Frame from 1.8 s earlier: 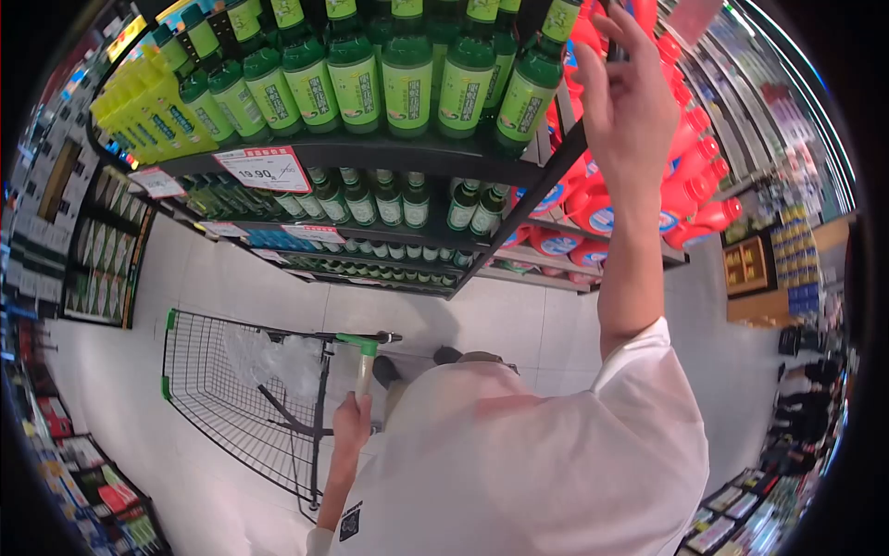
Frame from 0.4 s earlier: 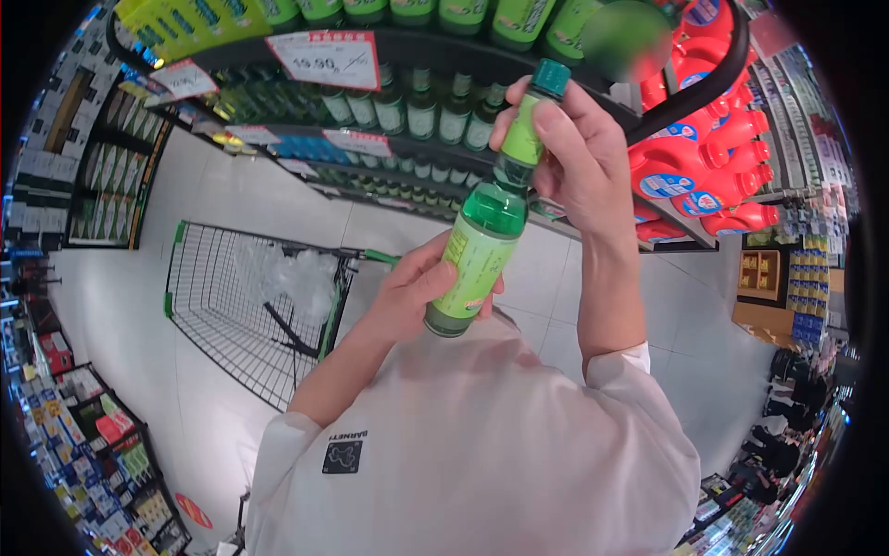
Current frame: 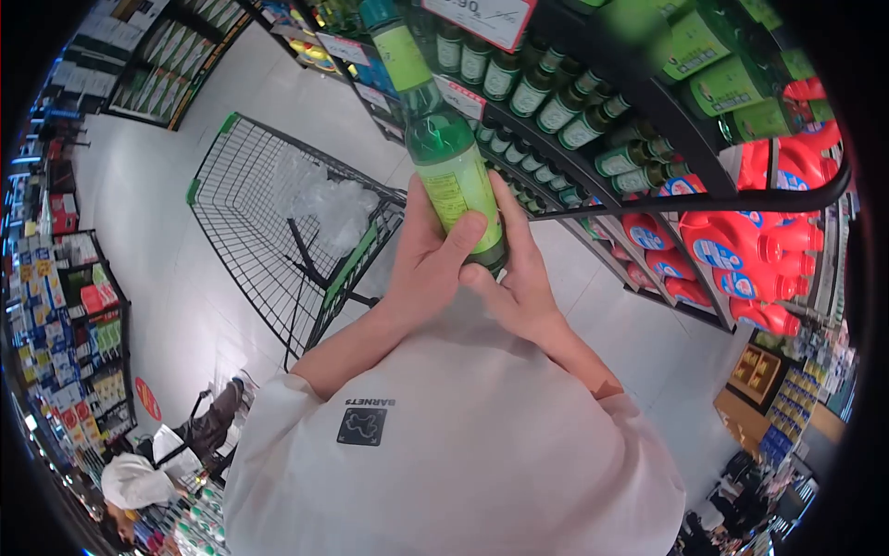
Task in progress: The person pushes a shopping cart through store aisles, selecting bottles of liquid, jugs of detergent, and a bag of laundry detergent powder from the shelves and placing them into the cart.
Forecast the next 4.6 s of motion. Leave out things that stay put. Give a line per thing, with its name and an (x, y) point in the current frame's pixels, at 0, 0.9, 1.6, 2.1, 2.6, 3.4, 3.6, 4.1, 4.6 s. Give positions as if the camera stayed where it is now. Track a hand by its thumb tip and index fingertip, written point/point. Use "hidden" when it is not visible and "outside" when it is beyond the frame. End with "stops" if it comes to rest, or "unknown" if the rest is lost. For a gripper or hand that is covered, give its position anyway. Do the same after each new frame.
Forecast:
green glass bottle with light green label: (444, 153) (453, 157) (459, 168) (433, 182) (322, 236) (297, 269) (303, 271) (309, 280) (309, 283)
left hand: (478, 218)/(463, 166) (422, 176)/(448, 122) (428, 192)/(419, 118) (426, 206)/(401, 124) (278, 243)/(263, 226) (296, 272)/(295, 271) (303, 279)/(302, 275) (311, 295)/(313, 290) (315, 305)/(316, 299)
right hand: (466, 261)/(495, 180) (514, 252)/(447, 223) (528, 236)/(447, 242) (489, 254)/(445, 242) (398, 246)/(393, 219) (398, 257)/(396, 248) stops

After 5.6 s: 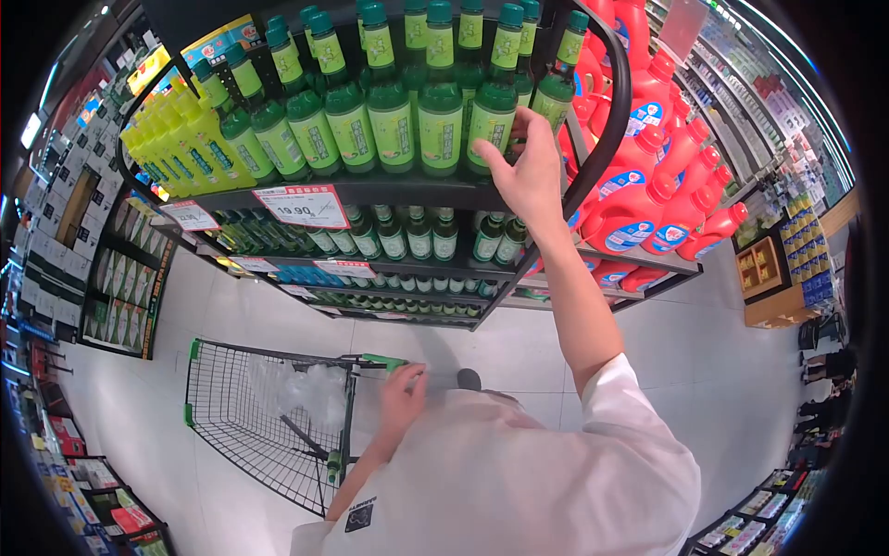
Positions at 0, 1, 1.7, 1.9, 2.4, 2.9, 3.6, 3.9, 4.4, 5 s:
green glass bottle with light green label: (493, 114) (475, 172) (238, 414) (232, 433) (234, 431) (241, 425) (245, 423) (241, 430) (249, 432) (260, 455)
left hand: (424, 377)/(422, 367) (397, 340)/(375, 294) (222, 391)/(233, 363) (201, 406)/(213, 377) (193, 407)/(204, 380) (201, 398)/(204, 379) (209, 395)/(210, 370) (203, 400)/(209, 372) (210, 396)/(211, 369) (237, 456)/(227, 444)
right hand: (483, 145)/(516, 112) (435, 233)/(470, 179) (314, 424)/(305, 402) (298, 417)/(290, 431) (308, 405)/(301, 446) (324, 400)/(315, 449) (328, 392)/(317, 438) (330, 393)/(319, 444) (335, 407)/(322, 445) (321, 388)/(319, 408)

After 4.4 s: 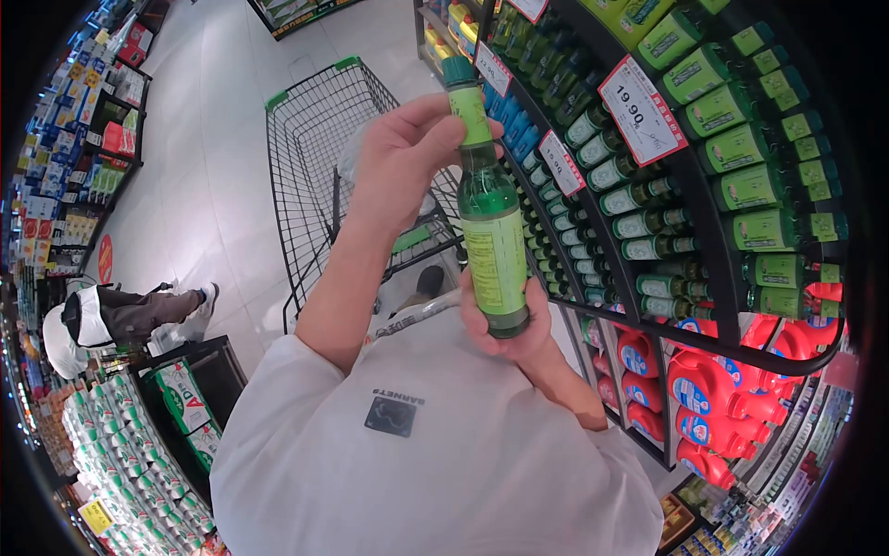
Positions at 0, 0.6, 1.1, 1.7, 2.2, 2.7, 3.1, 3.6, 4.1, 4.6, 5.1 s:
wire shopping cart with green trim: (340, 174) (340, 174) (348, 195) (342, 174) (338, 165) (340, 153) (336, 146) (329, 122) (324, 94) (319, 61) (323, 59)
green glass bottle with light green label: (489, 208) (445, 221) (344, 208) (353, 244) (350, 237) (343, 225) (293, 87) stops
left hand: (461, 119)/(477, 100) (367, 191)/(367, 168) (326, 218)/(316, 214) (340, 244)/(339, 239) (342, 243)/(343, 240) (335, 233)/(331, 225) (311, 249)/(290, 239) (289, 201)/(279, 196) (268, 158)/(260, 155) (259, 108)/(255, 110) (260, 93)/(256, 95)
right hand: (537, 274)/(458, 278) (491, 227)/(456, 233) (444, 272)/(444, 263) (434, 273)/(438, 261) (431, 256)/(434, 245) (425, 230)/(432, 223) (410, 194)/(420, 194) (385, 149)/(397, 150) (378, 104)/(391, 110) (355, 67)/(368, 72) outside

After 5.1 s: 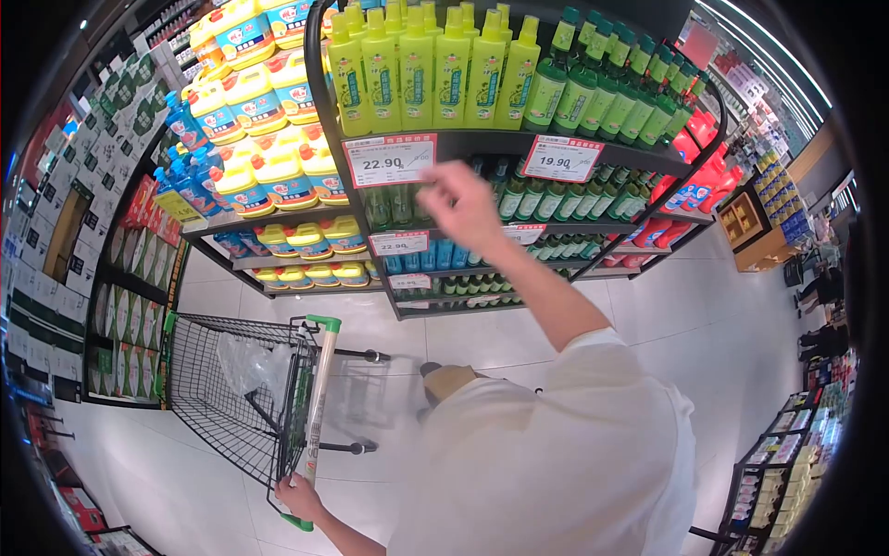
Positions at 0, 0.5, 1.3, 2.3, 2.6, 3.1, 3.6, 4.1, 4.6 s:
lime green spray bottle: (518, 81) (517, 82) (539, 107) (247, 330) (237, 345) (228, 361) (231, 367) (227, 375) (229, 382)
left hand: (293, 474)/(287, 477) (316, 405)/(307, 405) (428, 224)/(410, 180) (202, 335)/(217, 311) (197, 350)/(209, 329) (188, 372)/(200, 349) (194, 374)/(196, 355) (189, 383)/(191, 363) (175, 392)/(173, 376)
right hand: (423, 196)/(425, 177) (524, 33)/(541, 17) (552, 50)/(542, 37) (276, 337)/(269, 356) (261, 351)/(259, 366) (245, 365)/(246, 387) (252, 402)/(244, 377) (240, 380)/(239, 391) (249, 389)/(245, 379)

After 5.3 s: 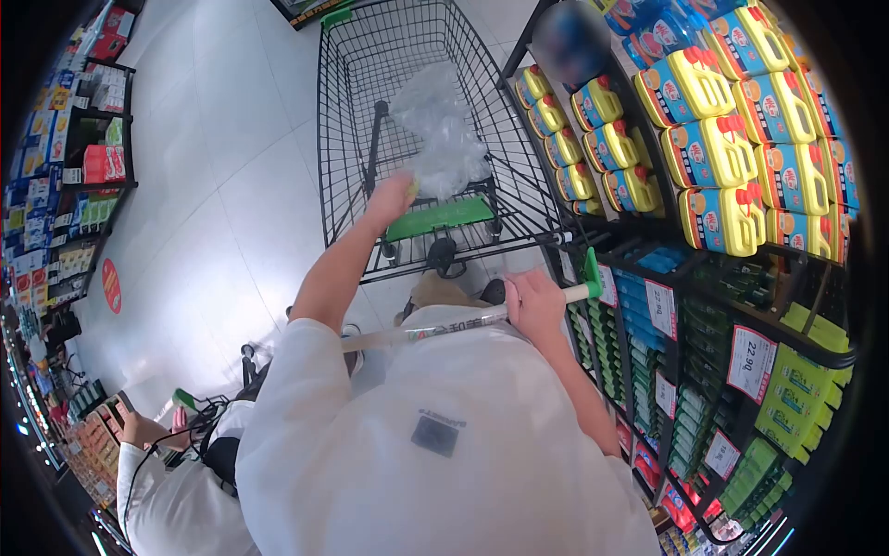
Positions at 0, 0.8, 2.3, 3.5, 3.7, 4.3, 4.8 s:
lime green spray bottle: (413, 186) (412, 197) hidden (405, 207) stops
lime green spray bottle: hidden hidden (781, 424) (671, 352) (638, 334) (585, 301) (581, 300)
left hand: (415, 194)/(410, 185) (407, 206)/(406, 206) (620, 328)/(626, 319) (682, 362)/(688, 334) (650, 336)/(662, 314) (590, 283)/(599, 243) (567, 265)/(578, 233)
right hand: (510, 286)/(511, 280) (511, 289)/(512, 275) (762, 423)/(773, 431) (628, 405)/(653, 360) (590, 395)/(634, 346) (618, 334)/(560, 325) (619, 326)/(557, 347)

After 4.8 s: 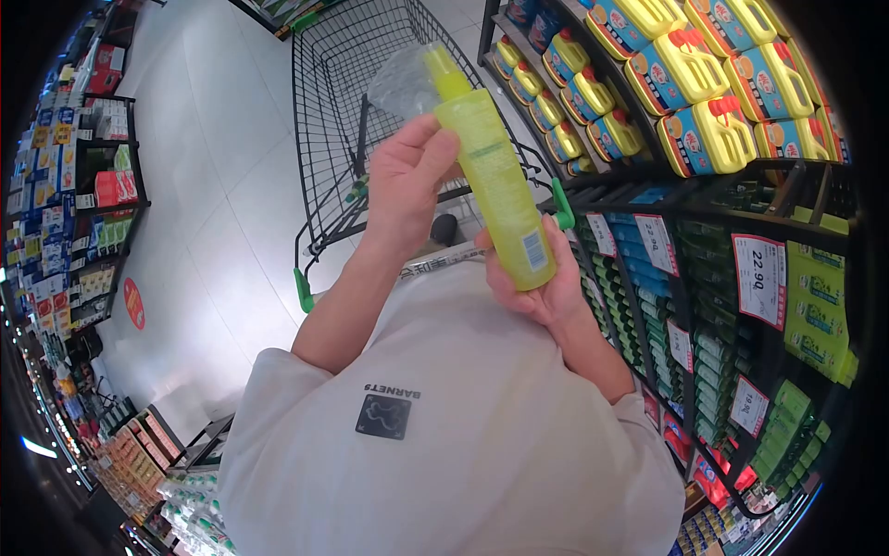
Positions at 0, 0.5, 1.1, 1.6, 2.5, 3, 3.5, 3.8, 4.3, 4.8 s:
wire shopping cart with green trim: (382, 118) (382, 118) (389, 116) (390, 104) (355, 107) (410, 117) (431, 119) (429, 128) (410, 113) (410, 113)
lime green spray bottle: (490, 181) (459, 169) (387, 152) (397, 164) (405, 174) (405, 174) (405, 174) (405, 174) (405, 174) hidden
lime green spray bottle: (817, 323) (817, 323) (817, 323) (817, 323) (817, 323) (817, 323) (814, 332) (812, 341) (663, 234) (571, 181)
left hand: (448, 136)/(467, 116) (413, 140)/(425, 121) (390, 141)/(386, 133) (400, 171)/(402, 167) (447, 188)/(445, 170) (528, 250)/(535, 225) (538, 243)/(544, 222) (535, 242)/(541, 217) (651, 284)/(667, 224) (587, 172)/(591, 104)
right hand: (553, 212)/(478, 237) (526, 191)/(492, 200) (476, 216)/(483, 204) (474, 214)/(485, 203) (480, 217)/(483, 205) (727, 305)/(740, 294) (805, 345)/(816, 355) (804, 337)/(810, 349) (648, 302)/(667, 246) (566, 288)/(616, 224)

